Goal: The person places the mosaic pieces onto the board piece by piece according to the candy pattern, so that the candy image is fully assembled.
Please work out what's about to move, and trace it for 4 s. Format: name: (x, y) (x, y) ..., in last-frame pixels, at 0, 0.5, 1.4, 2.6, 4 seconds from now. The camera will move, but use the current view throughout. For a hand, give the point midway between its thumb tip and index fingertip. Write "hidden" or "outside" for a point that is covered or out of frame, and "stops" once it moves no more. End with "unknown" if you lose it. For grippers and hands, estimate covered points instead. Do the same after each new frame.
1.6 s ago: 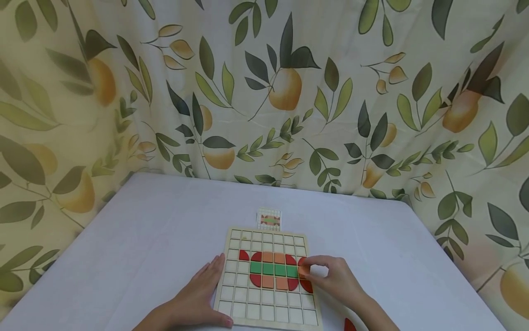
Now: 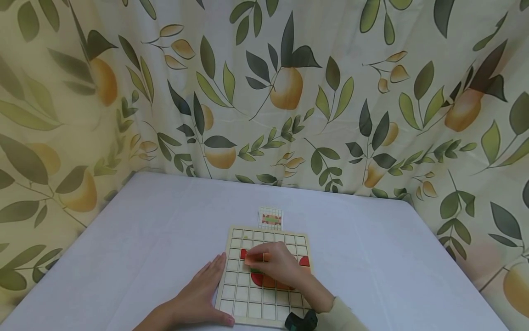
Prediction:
red quarter-circle mosaic tile: (352, 326) (352, 326) (352, 326) (352, 326) (341, 304)
right hand: (256, 260) (252, 266) (269, 266) (340, 301) (347, 305)

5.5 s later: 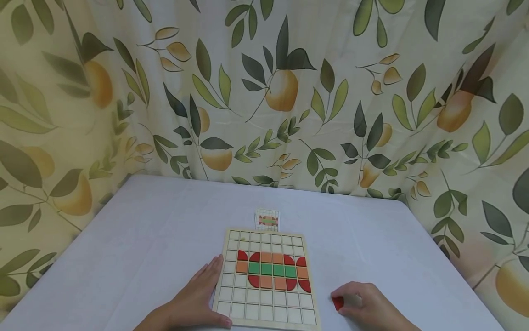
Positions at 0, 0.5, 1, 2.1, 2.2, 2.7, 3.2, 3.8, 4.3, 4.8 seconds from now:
red quarter-circle mosaic tile: (338, 303) (338, 302) (326, 295) (282, 282) (279, 281) (269, 278) (255, 278) (248, 278) (247, 279) (242, 279)
right hand: (341, 304) (339, 302) (328, 292) (286, 283) (283, 282) (274, 277) (260, 280) (251, 280) (252, 278) (246, 278)

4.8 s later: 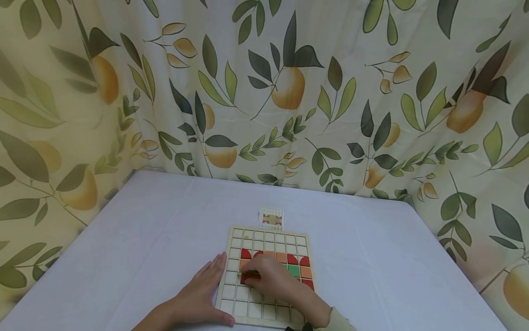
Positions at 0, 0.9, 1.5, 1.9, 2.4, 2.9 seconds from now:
right hand: (250, 276) (249, 275) (318, 281) (331, 300) (329, 304) (324, 265)

